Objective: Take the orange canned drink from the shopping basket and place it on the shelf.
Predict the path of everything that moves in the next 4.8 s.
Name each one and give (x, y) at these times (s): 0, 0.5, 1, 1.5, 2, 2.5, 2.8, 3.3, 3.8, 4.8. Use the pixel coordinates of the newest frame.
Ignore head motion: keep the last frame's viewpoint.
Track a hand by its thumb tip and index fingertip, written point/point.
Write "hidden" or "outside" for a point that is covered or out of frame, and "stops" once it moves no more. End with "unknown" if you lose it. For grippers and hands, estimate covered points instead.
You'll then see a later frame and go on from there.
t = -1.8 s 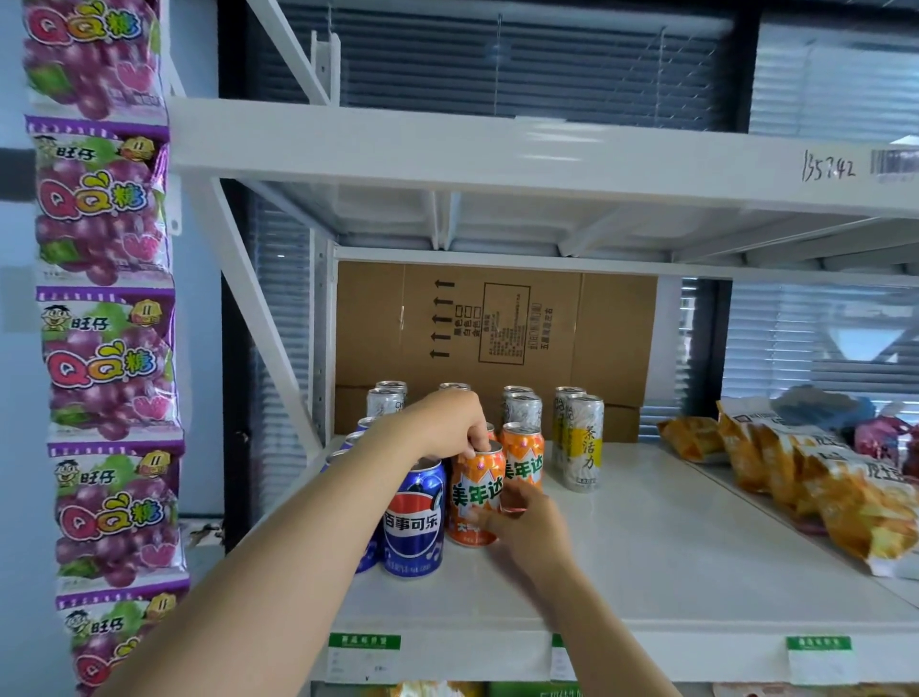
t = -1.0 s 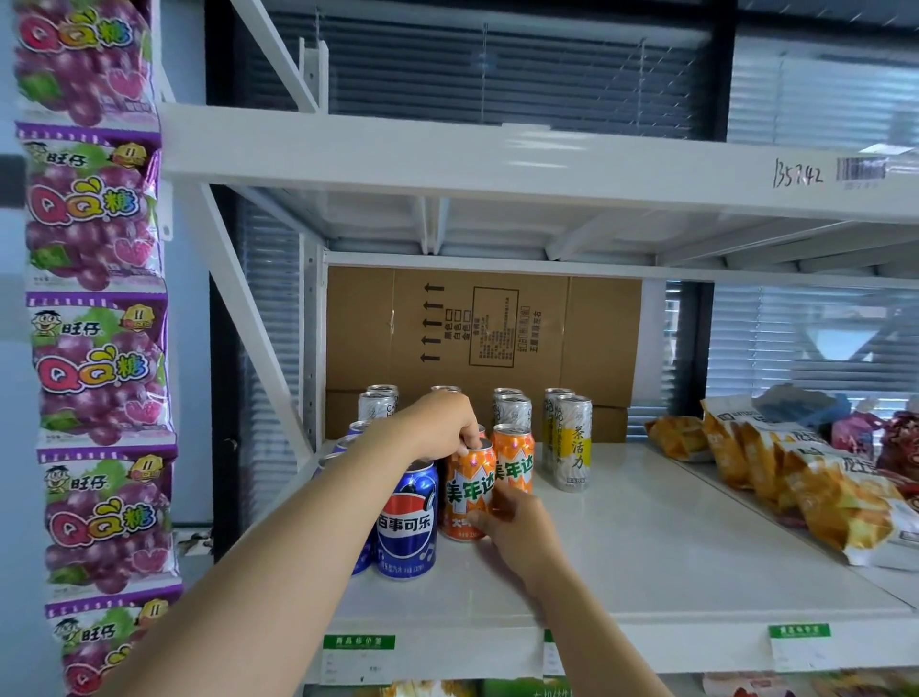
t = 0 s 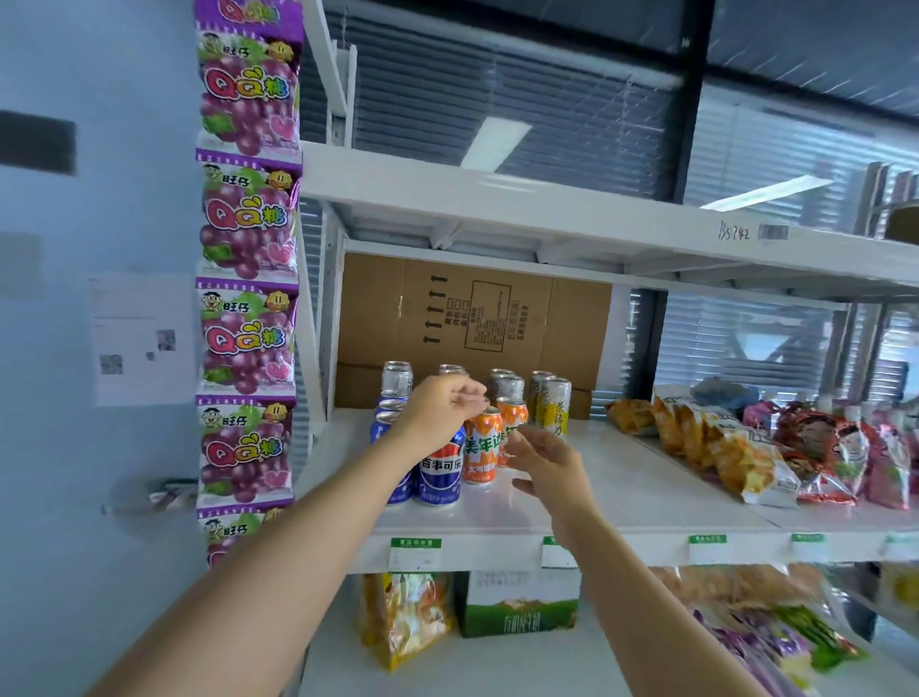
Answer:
left hand: (485, 395)/(487, 386) (405, 544)/(417, 538) unknown
right hand: (514, 430)/(512, 427) (525, 544)/(515, 526) outside unknown

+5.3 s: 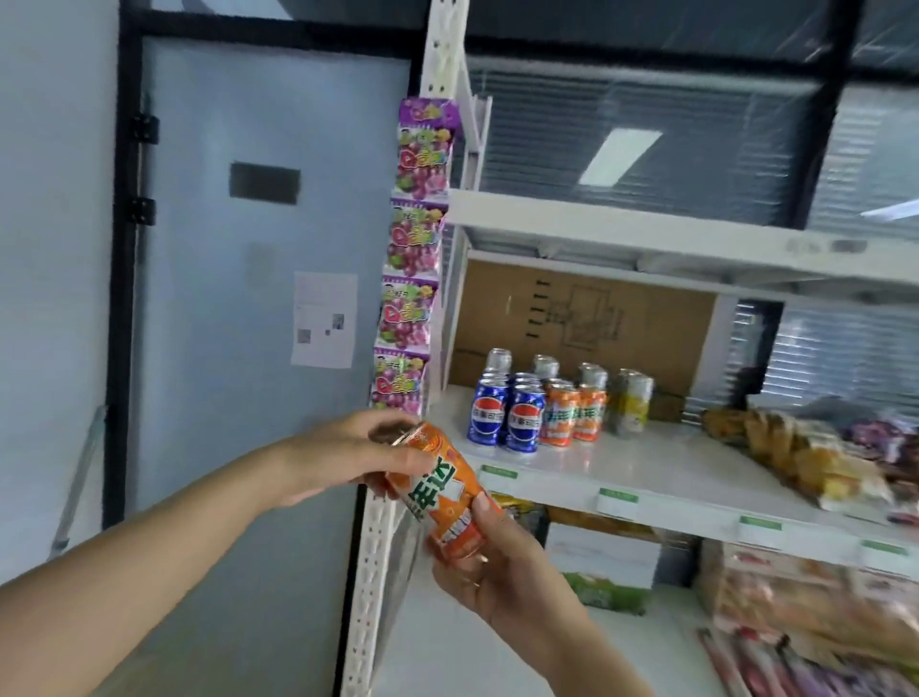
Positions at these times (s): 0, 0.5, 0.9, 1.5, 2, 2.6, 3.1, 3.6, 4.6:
orange Mirinda can: (438, 490) (610, 426) (631, 432) (635, 439) (609, 424) stops
left hand: (436, 470)/(433, 440) (629, 399)/(620, 385) (658, 418)/(647, 405) (645, 417)/(645, 408) (621, 405)/(617, 396) (613, 403)/(612, 394) (614, 385)/(611, 366) (612, 398)/(600, 388) (140, 590)/(154, 583)
right hand: (461, 510)/(444, 510) (609, 454)/(597, 450) (615, 451)/(628, 438) (621, 459)/(631, 440) (597, 447)/(613, 441) (595, 434)/(609, 439) (647, 410)/(642, 419) (639, 431)/(627, 438) (271, 576)/(241, 598)

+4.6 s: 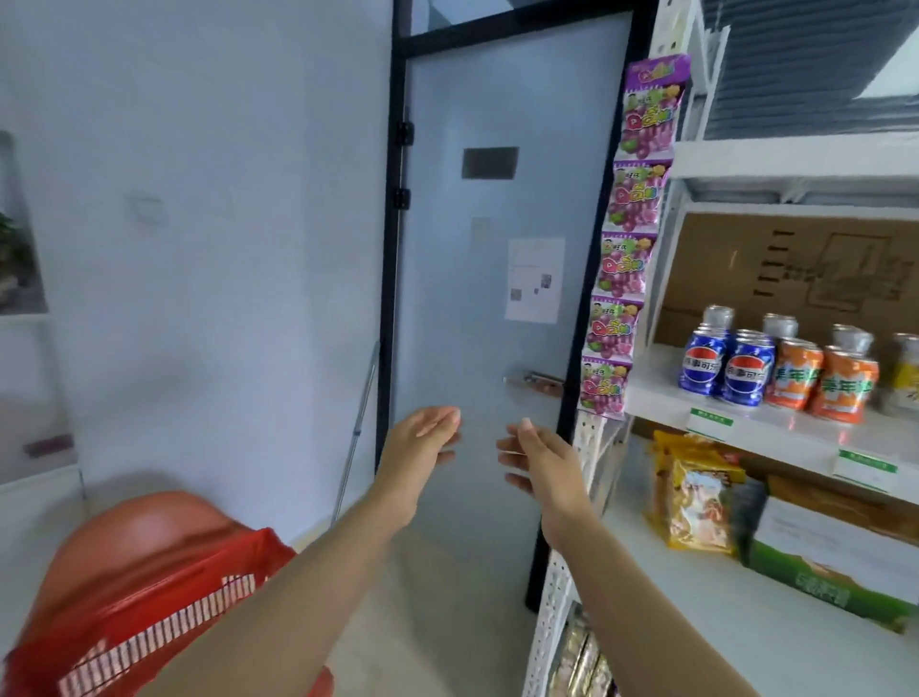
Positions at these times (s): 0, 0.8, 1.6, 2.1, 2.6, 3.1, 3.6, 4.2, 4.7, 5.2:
orange Mirinda can: hidden (241, 677) (241, 677) (247, 674) (219, 616) (221, 463) (328, 385) (574, 356) (797, 368) (864, 391)
left hand: (456, 415)/(459, 416) (77, 484)/(81, 488) (199, 620)/(199, 628) (233, 670)/(233, 685) (200, 618)/(192, 625) (216, 447)/(215, 446) (321, 368)/(329, 367) (581, 328)/(585, 321) (824, 332)/(829, 323) outside/(903, 352)
right hand: (522, 425)/(504, 435) (152, 469)/(141, 482) (233, 595)/(242, 612) (234, 671)/(248, 660) (224, 604)/(238, 610) (245, 457)/(241, 471) (348, 378)/(344, 398) (606, 359)/(590, 371) (836, 380)/(804, 392) (885, 406)/(881, 410)

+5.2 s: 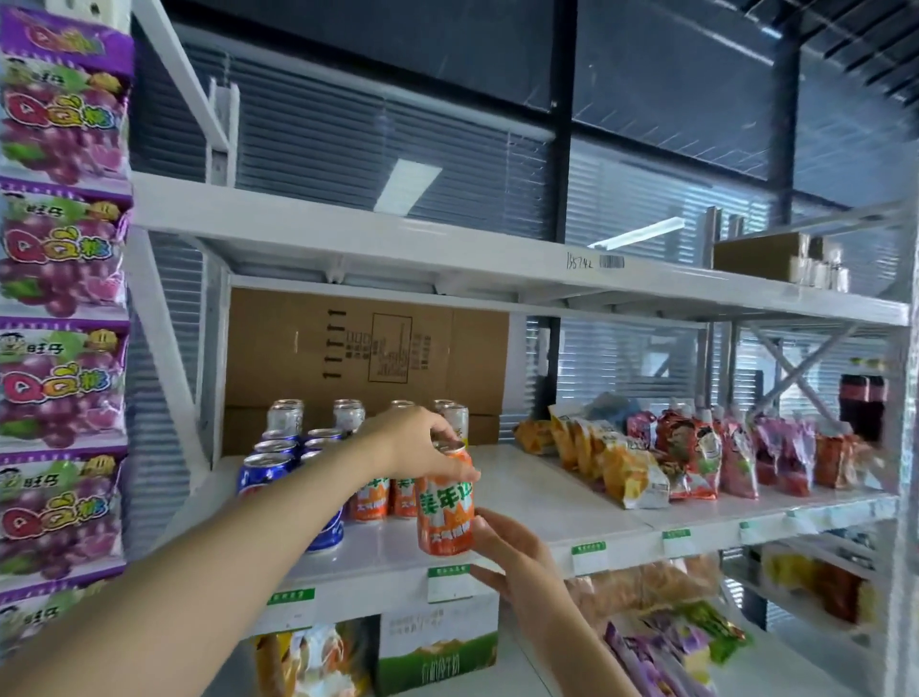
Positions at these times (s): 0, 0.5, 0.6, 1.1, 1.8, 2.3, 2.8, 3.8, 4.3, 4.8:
orange Mirinda can: (445, 502) (405, 507) (404, 507) (382, 497) (375, 495) (374, 494) (375, 494) (375, 494) hidden hidden
left hand: (484, 470)/(461, 440) (446, 486)/(418, 451) (430, 480)/(412, 451) (387, 468)/(387, 454) (378, 465)/(380, 452) (377, 463)/(381, 449) (355, 440)/(359, 430) outside unknown
right hand: (468, 520)/(463, 516) (417, 535)/(421, 513) (409, 530)/(411, 509) (378, 516)/(386, 496) (370, 511)/(380, 493) (375, 508)/(382, 492) (406, 467)/(395, 480) outside unknown

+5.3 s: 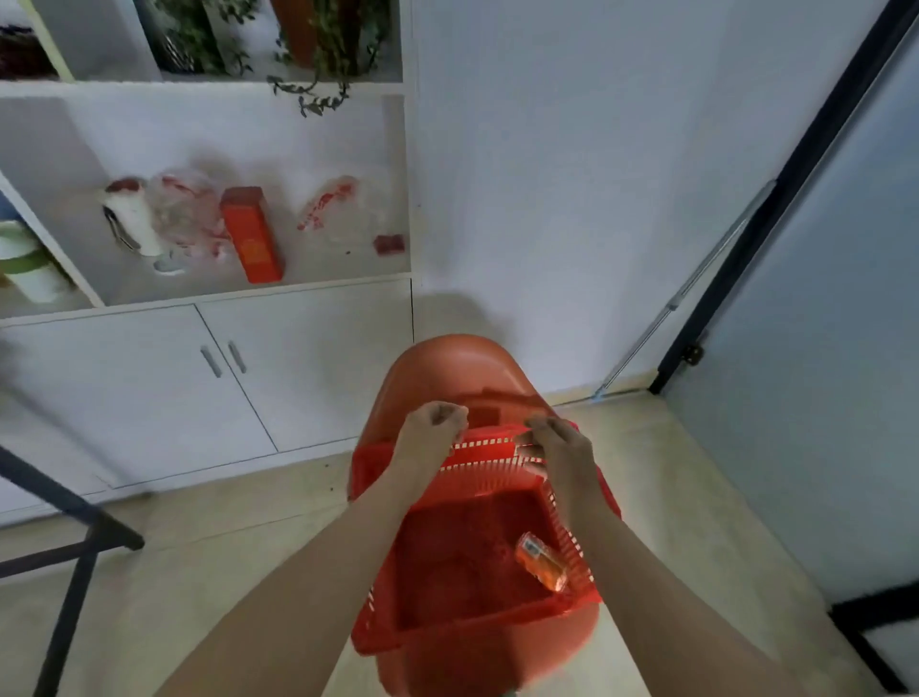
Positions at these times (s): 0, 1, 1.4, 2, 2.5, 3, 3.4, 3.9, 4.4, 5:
orange Mirinda can: (541, 562) (546, 547) (545, 555) (535, 503) (554, 358) (668, 229) outside hidden hidden hidden
left hand: (464, 410)/(468, 416) (532, 520)/(528, 530) (540, 532)/(533, 548) (530, 481)/(510, 488) (549, 332)/(535, 335) (638, 206)/(637, 211) outside unknown
right hand: (532, 417)/(520, 427) (556, 502)/(550, 512) (559, 518)/(543, 534) (566, 491)/(549, 502) (584, 363)/(554, 386) (702, 220)/(666, 256) outside unknown

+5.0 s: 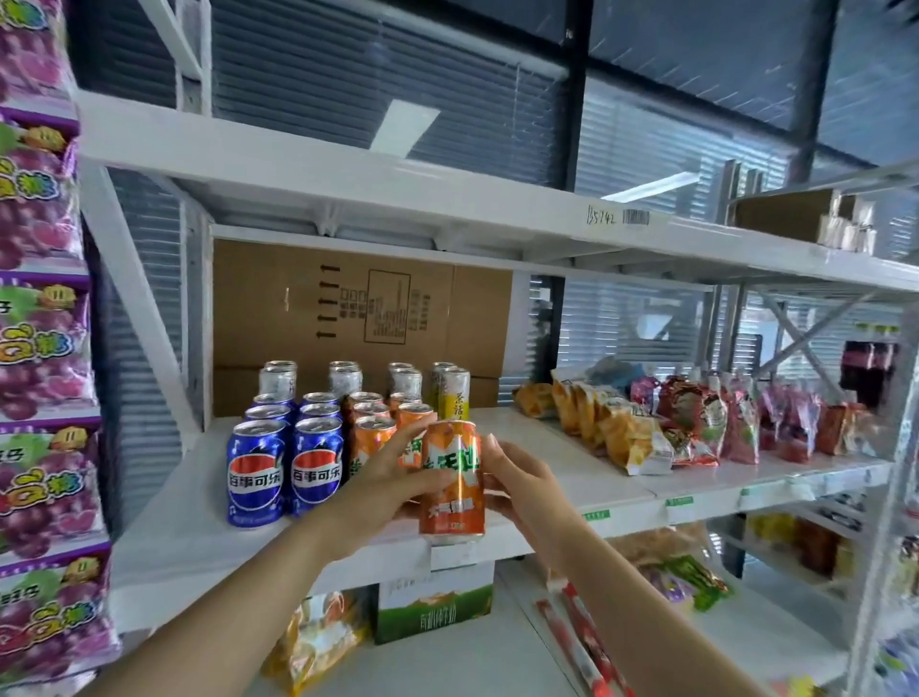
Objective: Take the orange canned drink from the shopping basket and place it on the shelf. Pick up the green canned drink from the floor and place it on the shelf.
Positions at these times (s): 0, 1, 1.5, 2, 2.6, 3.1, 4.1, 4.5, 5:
orange Mirinda can: (451, 481) (526, 465) (479, 458) (456, 452) (450, 460) (450, 460) hidden hidden hidden
left hand: (458, 476)/(446, 420) (489, 436)/(480, 430) (451, 435)/(441, 434) (427, 431)/(423, 428) (438, 412)/(427, 407) (500, 441)/(498, 439) outside outside outside
right hand: (484, 437)/(464, 445) (490, 480)/(484, 466) (444, 476)/(441, 459) (426, 474)/(426, 456) (459, 449)/(453, 453) (524, 457)/(508, 464) outside outside outside

